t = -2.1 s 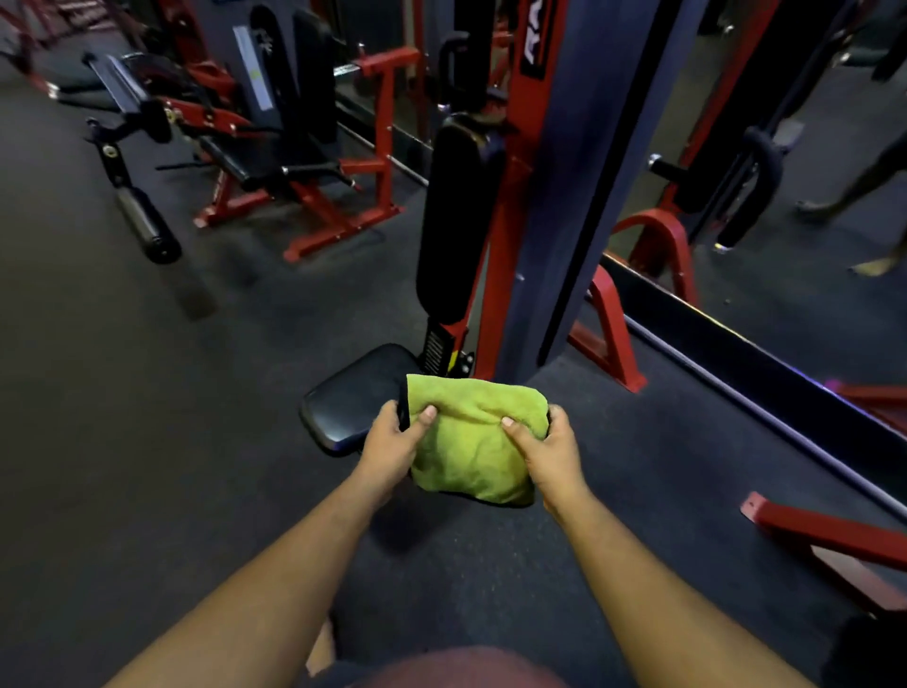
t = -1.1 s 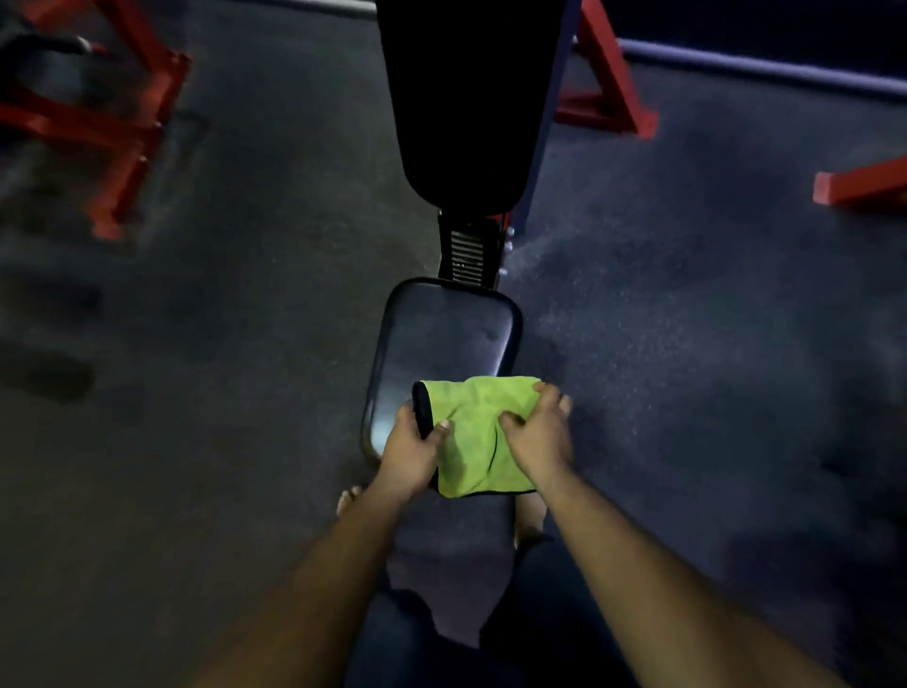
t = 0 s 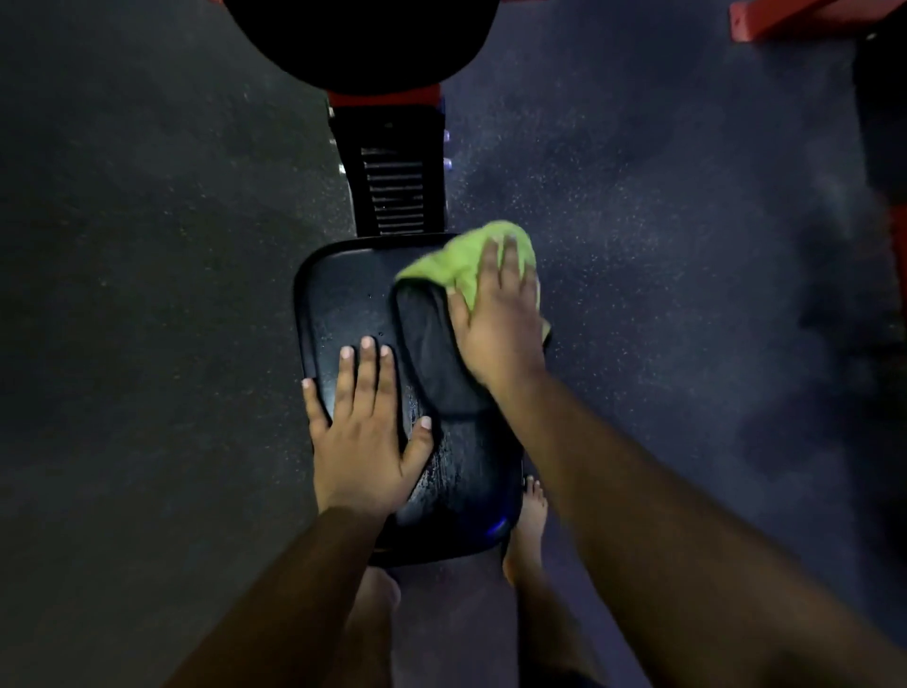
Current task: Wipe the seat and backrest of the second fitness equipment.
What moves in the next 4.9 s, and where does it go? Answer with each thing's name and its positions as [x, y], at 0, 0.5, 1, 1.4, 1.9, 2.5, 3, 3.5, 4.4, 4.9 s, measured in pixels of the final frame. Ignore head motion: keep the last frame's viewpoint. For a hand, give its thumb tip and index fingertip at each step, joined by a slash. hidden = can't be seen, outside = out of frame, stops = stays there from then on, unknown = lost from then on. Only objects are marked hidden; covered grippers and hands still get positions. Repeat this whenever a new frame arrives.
green and black cleaning cloth: [472, 305] [469, 342] [451, 313] [411, 286] [376, 281] [414, 294] [377, 387] [403, 487] [474, 426] [473, 427]
left hand: [420, 414]/[379, 351] [412, 417]/[368, 351] [408, 408]/[370, 353] [418, 406]/[361, 354] [417, 408]/[364, 357] [401, 408]/[335, 351] [332, 477]/[282, 424] [264, 473]/[236, 429] [391, 418]/[353, 365] [381, 420]/[352, 363]
right hand: [457, 288]/[500, 243] [420, 310]/[465, 258] [386, 301]/[444, 230] [344, 295]/[340, 224] [309, 296]/[286, 245] [361, 335]/[353, 270] [327, 441]/[307, 368] [358, 568]/[329, 487] [443, 437]/[464, 363] [437, 443]/[456, 371]

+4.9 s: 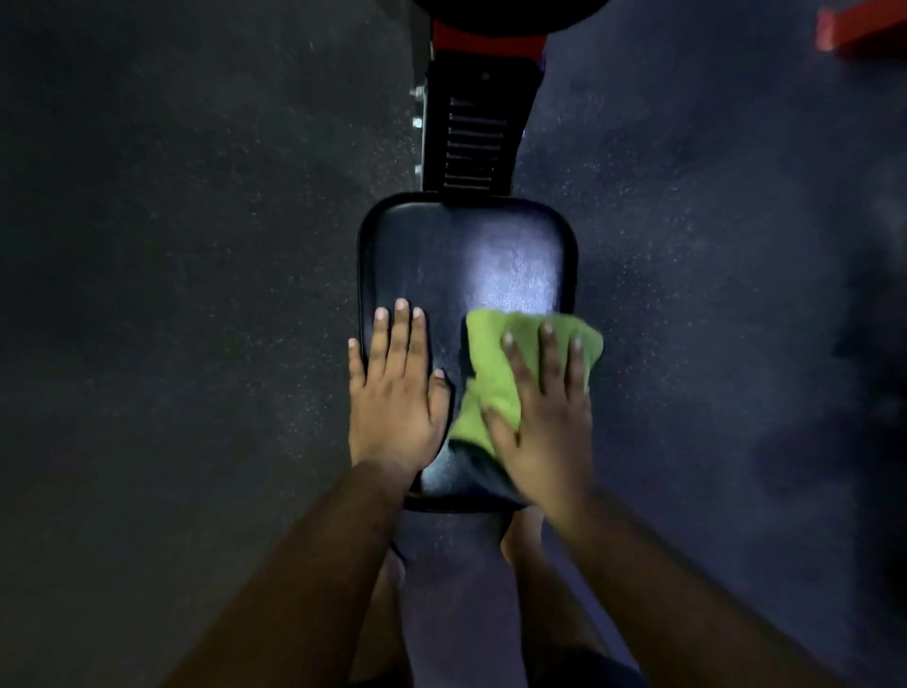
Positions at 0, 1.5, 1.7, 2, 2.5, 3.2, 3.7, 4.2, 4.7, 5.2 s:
green and black cleaning cloth: [522, 390] [457, 349] [421, 256] [443, 479] [504, 438] [534, 258] [495, 277] [472, 314] [520, 266] [484, 283]
left hand: [432, 371]/[411, 312] [358, 381]/[326, 322] [350, 376]/[323, 320] [313, 398]/[288, 348] [412, 389]/[381, 329] [418, 362]/[372, 306] [411, 357]/[365, 309] [411, 362]/[362, 310] [441, 368]/[395, 312] [401, 367]/[365, 314]
right hand: [484, 401]/[511, 335] [396, 367]/[409, 294] [350, 273]/[368, 208] [417, 559]/[379, 486] [463, 475]/[464, 397] [509, 261]/[531, 202] [436, 312]/[452, 235] [420, 353]/[427, 278] [488, 261]/[510, 200] [432, 278]/[462, 215]

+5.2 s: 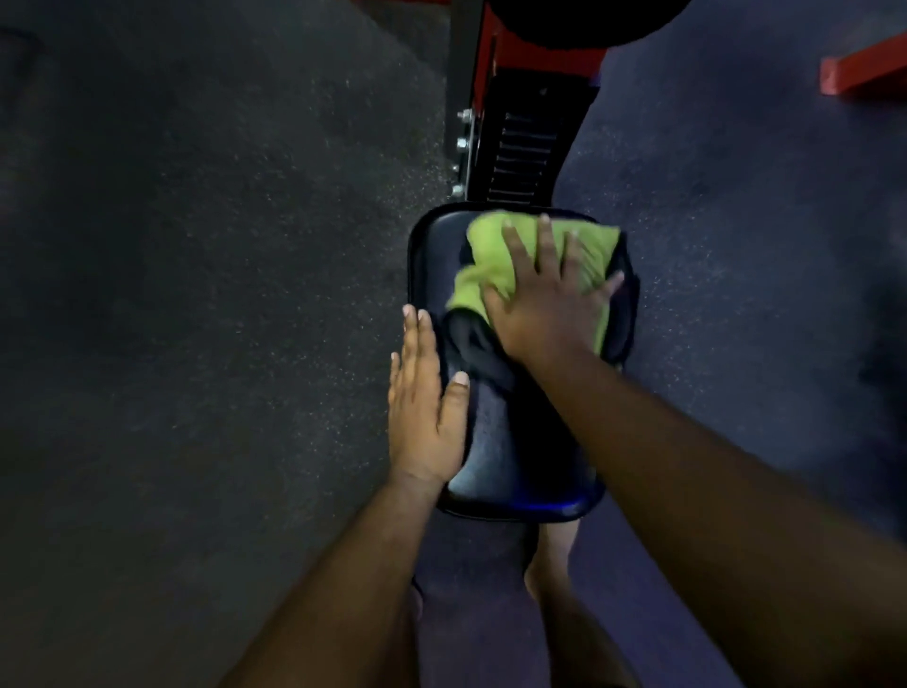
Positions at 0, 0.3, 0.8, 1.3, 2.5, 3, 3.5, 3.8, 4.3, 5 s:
green and black cleaning cloth: [534, 288] [457, 331] [558, 471] outside hidden hidden hidden hidden hidden hidden
left hand: [456, 367]/[419, 315] [386, 390]/[344, 354] [494, 490]/[432, 428] unknown
right hand: [484, 282]/[514, 223] [405, 386]/[402, 316] [553, 540]/[521, 455] outside/[884, 581] unknown

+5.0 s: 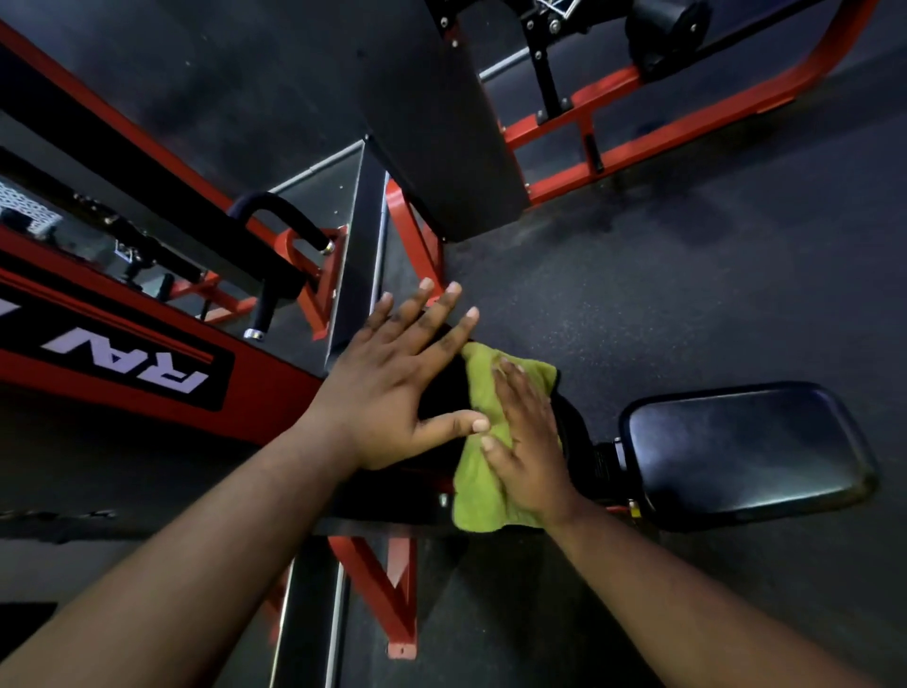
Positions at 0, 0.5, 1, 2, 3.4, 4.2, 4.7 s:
green and black cleaning cloth: [499, 437] [545, 428] [523, 409] [562, 453] [466, 493] outside outside
left hand: [485, 418]/[470, 309] [474, 451]/[487, 370] [481, 442]/[468, 393] [476, 419]/[476, 371] [414, 471]/[340, 452] outside outside
right hand: [486, 423]/[500, 364] [521, 391]/[527, 364] [497, 383]/[506, 350] [551, 440]/[567, 401] [464, 512]/[400, 470] outside outside

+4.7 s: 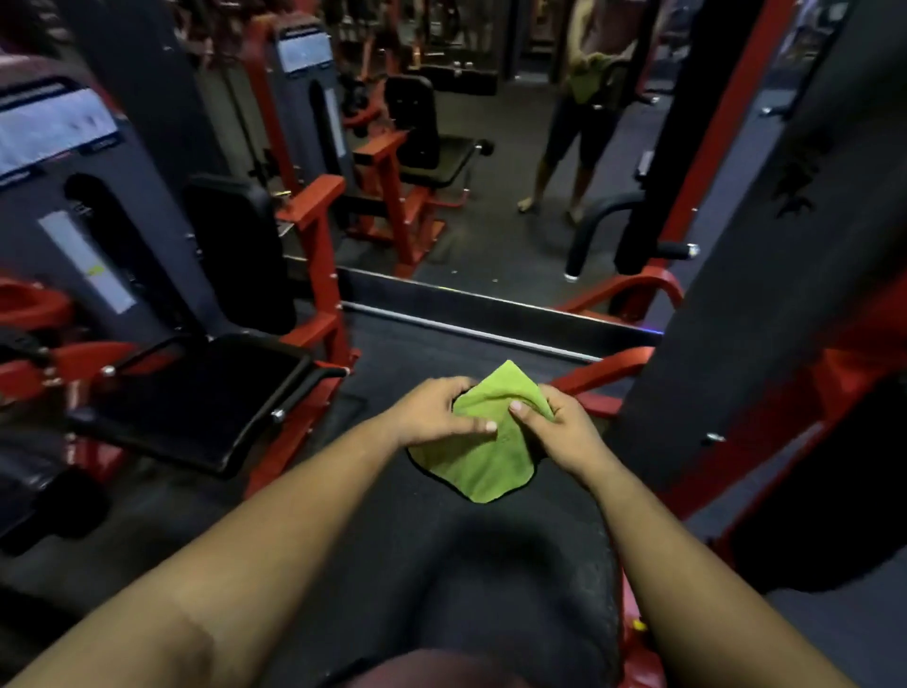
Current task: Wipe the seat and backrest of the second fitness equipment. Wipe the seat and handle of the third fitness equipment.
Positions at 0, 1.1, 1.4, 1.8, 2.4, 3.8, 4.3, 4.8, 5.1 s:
green and black cleaning cloth: [489, 436] [251, 369] [227, 378] [176, 414] [139, 423] [265, 364] [260, 366] [231, 380] [180, 375]
left hand: [493, 427]/[485, 402] [216, 394]/[206, 400] [212, 406]/[202, 412] [161, 433]/[176, 451] [151, 434]/[130, 458] [229, 391]/[204, 397] [201, 395]/[170, 397] [201, 399]/[166, 397] [200, 405]/[166, 401]
right hand: [510, 407]/[510, 406] [253, 332]/[259, 330] [215, 345]/[214, 342] [154, 415]/[136, 396] [114, 437]/[93, 425] [254, 375]/[250, 359] [247, 373]/[249, 359] [219, 395]/[209, 382] [161, 385]/[153, 373]

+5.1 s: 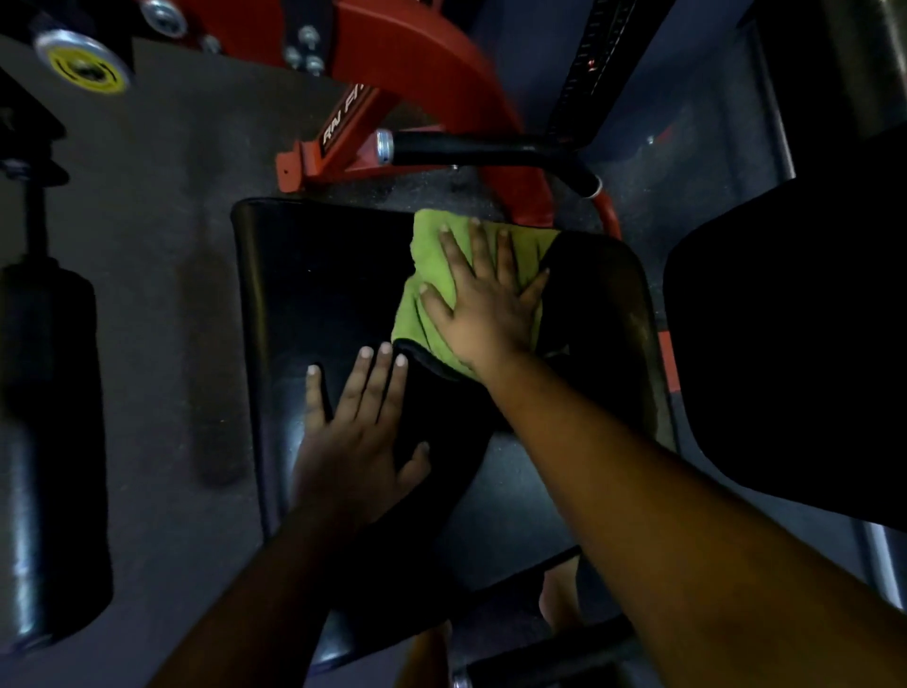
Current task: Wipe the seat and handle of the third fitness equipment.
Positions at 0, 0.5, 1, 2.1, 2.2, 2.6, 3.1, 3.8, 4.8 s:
green and black cleaning cloth: [472, 295] [530, 300] [572, 303] [562, 394] [580, 438] [605, 393] [604, 332] [591, 486] [506, 368]
left hand: [419, 439]/[390, 360] [424, 449]/[418, 373] [427, 445]/[412, 369] [428, 447]/[410, 368] [429, 447]/[411, 369] [428, 447]/[411, 369] [428, 447]/[411, 370] [433, 446]/[413, 367] [426, 444]/[396, 356]
right hand: [425, 291]/[446, 234] [493, 300]/[519, 252] [534, 294]/[564, 247] [525, 393]/[553, 338] [543, 435]/[573, 382] [571, 386]/[599, 338] [590, 334]/[621, 297] [548, 490]/[580, 431] [470, 387]/[485, 320]

